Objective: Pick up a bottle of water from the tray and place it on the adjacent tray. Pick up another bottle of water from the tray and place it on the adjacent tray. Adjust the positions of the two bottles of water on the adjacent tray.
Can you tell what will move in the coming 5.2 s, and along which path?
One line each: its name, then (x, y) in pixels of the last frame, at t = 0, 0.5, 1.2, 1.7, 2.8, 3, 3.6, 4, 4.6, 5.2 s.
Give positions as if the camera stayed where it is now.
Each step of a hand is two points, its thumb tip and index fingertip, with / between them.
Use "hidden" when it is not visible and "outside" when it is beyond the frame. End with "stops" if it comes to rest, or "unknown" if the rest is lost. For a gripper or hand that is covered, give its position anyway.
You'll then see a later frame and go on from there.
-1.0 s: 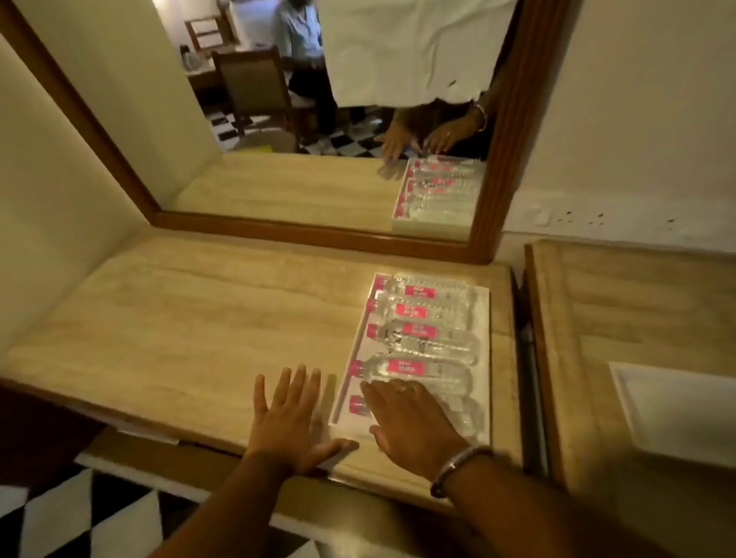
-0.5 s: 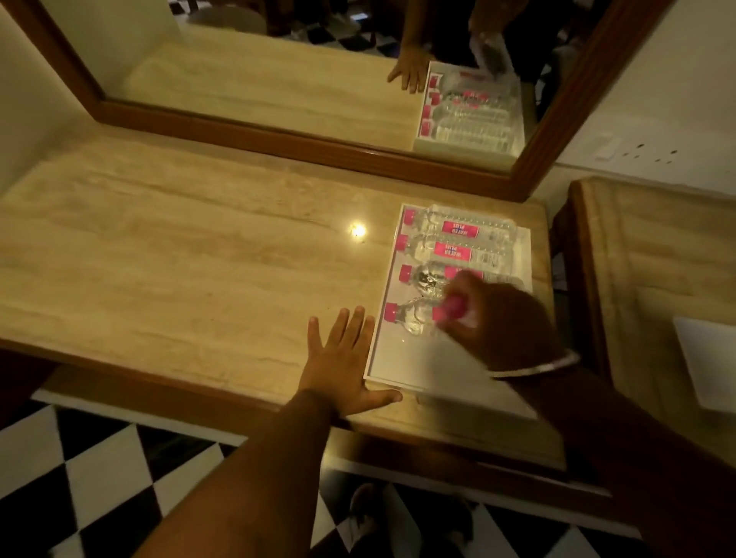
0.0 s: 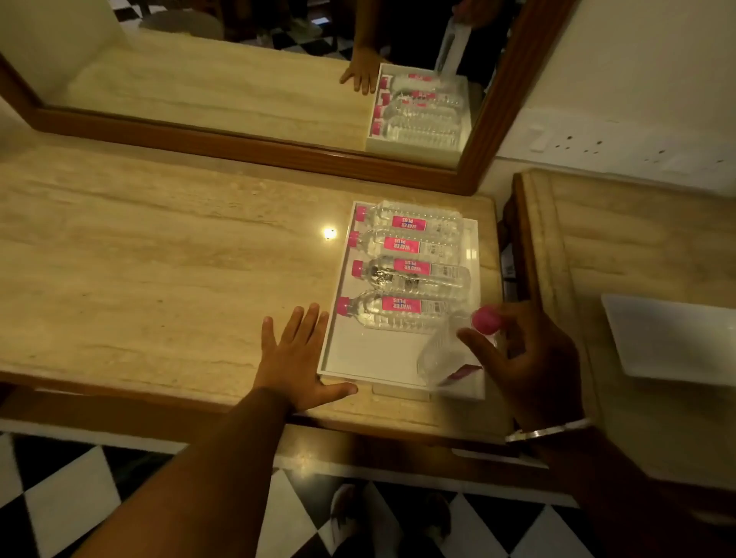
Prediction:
clear water bottle with pink cap: (457, 349) (649, 329) (710, 315) (703, 313) (676, 316) stops
clear water bottle with pink cap: (403, 309) (403, 309) (403, 309) (403, 309) (409, 309) (444, 305) (475, 326) (654, 388) outside outside
left hand: (357, 385)/(325, 313) (509, 377)/(448, 276) (680, 421)/(594, 324) (677, 420)/(590, 325) (343, 394)/(313, 318) (344, 394)/(316, 318) (346, 390)/(313, 311) (529, 403)/(475, 293) (690, 424)/(604, 326) (713, 399)/(610, 317)
right hand: (460, 332)/(486, 316) (734, 303)/outside outside outside (344, 294)/(328, 275) (407, 266)/(434, 252) (486, 309)/(525, 266) outside outside outside

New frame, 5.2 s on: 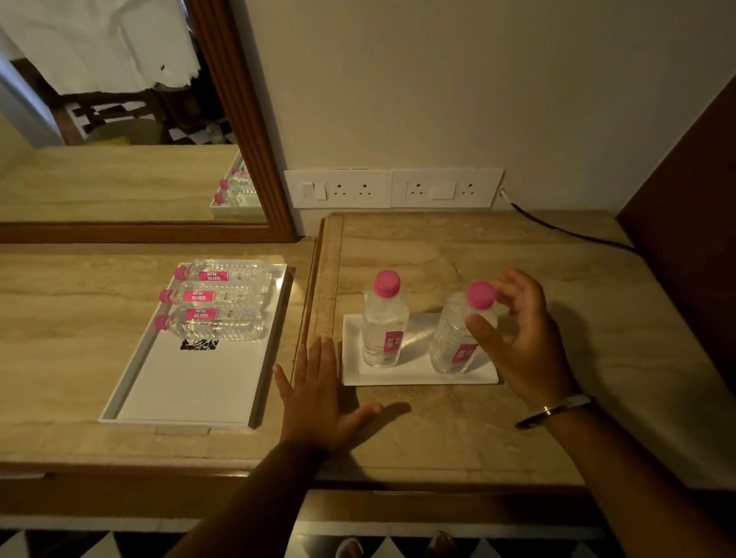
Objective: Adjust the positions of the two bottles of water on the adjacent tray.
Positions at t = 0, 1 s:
left hand: (384, 398)/(332, 336) (406, 361)/(370, 316)
right hand: (468, 318)/(501, 266) (441, 369)/(458, 320)

